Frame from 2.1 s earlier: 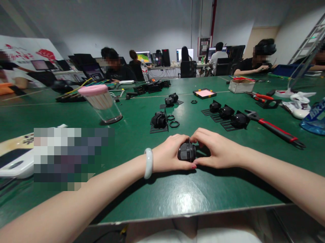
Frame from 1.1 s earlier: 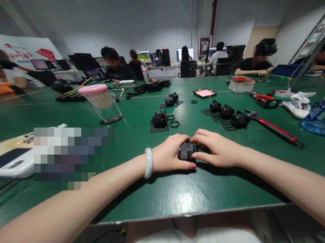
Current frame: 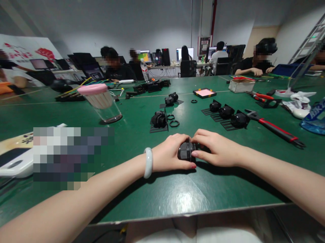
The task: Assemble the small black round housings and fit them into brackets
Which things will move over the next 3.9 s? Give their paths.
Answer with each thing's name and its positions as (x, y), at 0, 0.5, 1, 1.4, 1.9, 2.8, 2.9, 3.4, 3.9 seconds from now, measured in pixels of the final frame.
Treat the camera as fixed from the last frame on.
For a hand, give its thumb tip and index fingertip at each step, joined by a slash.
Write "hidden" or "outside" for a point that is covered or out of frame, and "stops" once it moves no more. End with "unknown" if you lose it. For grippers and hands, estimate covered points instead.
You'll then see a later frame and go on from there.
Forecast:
right hand: (194, 156)/(191, 148) (196, 162)/(192, 148) (195, 161)/(192, 148) (195, 160)/(193, 149) (195, 160)/(194, 150) (195, 160)/(194, 151) (194, 159)/(193, 151) (196, 163)/(195, 150) (196, 161)/(194, 148)

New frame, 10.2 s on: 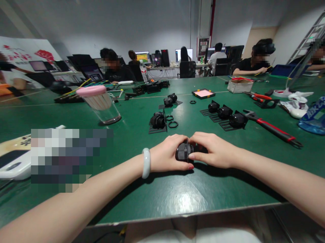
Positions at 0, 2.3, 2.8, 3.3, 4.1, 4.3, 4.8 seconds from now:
black round housing with bracket and nut: (185, 153) (185, 153) (184, 153) (183, 151) (176, 138) (175, 137) (176, 141)
red and black adjustable wrench: (272, 128) (267, 123) (268, 119) (269, 116) (249, 99) (236, 113) (220, 139)
left hand: (193, 169)/(190, 148) (193, 170)/(191, 147) (193, 170)/(191, 147) (190, 164)/(191, 145) (182, 148)/(186, 133) (179, 146)/(184, 131) (171, 150)/(182, 132)
right hand: (191, 158)/(190, 151) (248, 115)/(253, 117) unknown

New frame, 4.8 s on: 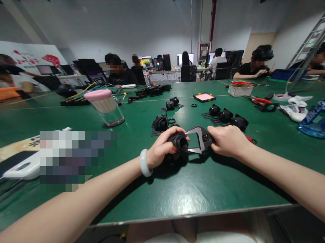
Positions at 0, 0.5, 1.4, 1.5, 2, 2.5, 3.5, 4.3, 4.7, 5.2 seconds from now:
black round housing with bracket and nut: (179, 143) (179, 148) (175, 155) (175, 154) (175, 155) (174, 155) (176, 156) (176, 161) stops
red and black adjustable wrench: (221, 141) (217, 145) (213, 151) (212, 151) (212, 152) (211, 153) (212, 148) (214, 149) (214, 151) (213, 152)
left hand: (175, 152)/(185, 135) (175, 146)/(184, 137) (172, 143)/(185, 146) (171, 143)/(186, 146) (170, 144)/(186, 148) (169, 145)/(183, 146) (174, 145)/(186, 151) (176, 147)/(191, 155) (176, 148)/(189, 156) (174, 147)/(185, 155)
right hand: (215, 140)/(213, 137) (212, 145)/(210, 142) (196, 175)/(195, 133) (196, 175)/(195, 133) (195, 175)/(194, 132) (193, 175)/(194, 131) (199, 172)/(195, 129) (200, 175)/(194, 133) (198, 175)/(195, 134) (197, 174)/(195, 135)

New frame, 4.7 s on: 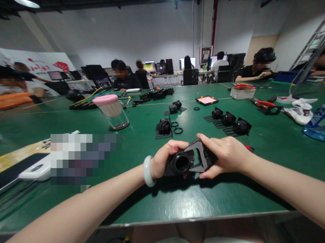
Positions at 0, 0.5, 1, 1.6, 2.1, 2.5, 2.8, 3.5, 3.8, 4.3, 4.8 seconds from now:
black round housing with bracket and nut: (180, 163) (179, 163) (180, 161) (184, 174) (183, 170) (182, 172) (183, 171) (182, 170) (182, 171) (183, 169) (187, 166)
red and black adjustable wrench: (218, 154) (216, 155) (217, 155) (212, 158) (213, 157) (212, 157) (212, 159) (212, 159) (212, 159) (213, 156) (227, 139)
left hand: (180, 151)/(194, 158) (179, 150)/(189, 158) (179, 150)/(187, 159) (189, 180)/(195, 173) (187, 174)/(196, 152) (186, 174)/(195, 156) (187, 171)/(196, 157) (185, 168)/(195, 160) (184, 169)/(195, 158) (186, 167)/(194, 159) (188, 172)/(197, 153)
right hand: (203, 177)/(198, 137) (201, 177)/(199, 138) (200, 177)/(199, 137) (206, 168)/(199, 150) (205, 171)/(202, 142) (203, 176)/(200, 144) (202, 178)/(199, 144) (200, 177)/(198, 143) (199, 178)/(199, 143) (201, 177)/(198, 142) (208, 157)/(206, 127)

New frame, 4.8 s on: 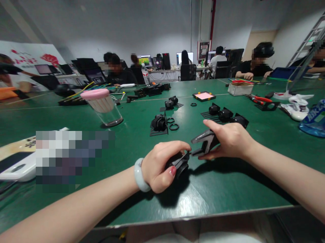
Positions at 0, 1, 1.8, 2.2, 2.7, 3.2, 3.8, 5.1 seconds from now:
black round housing with bracket and nut: (180, 165) (182, 172) (185, 159) (186, 158) (186, 160) (186, 159) (187, 159) (188, 149)
red and black adjustable wrench: (222, 136) (260, 108) (261, 123) (261, 131) stops
left hand: (180, 171)/(192, 151) (181, 178)/(198, 158) (195, 164)/(193, 143) (197, 167)/(190, 142) (183, 164)/(186, 157) (186, 166)/(187, 159) (186, 167)/(187, 159) (190, 158)/(189, 146)
right hand: (203, 155)/(201, 124) (239, 110)/(257, 101) unknown

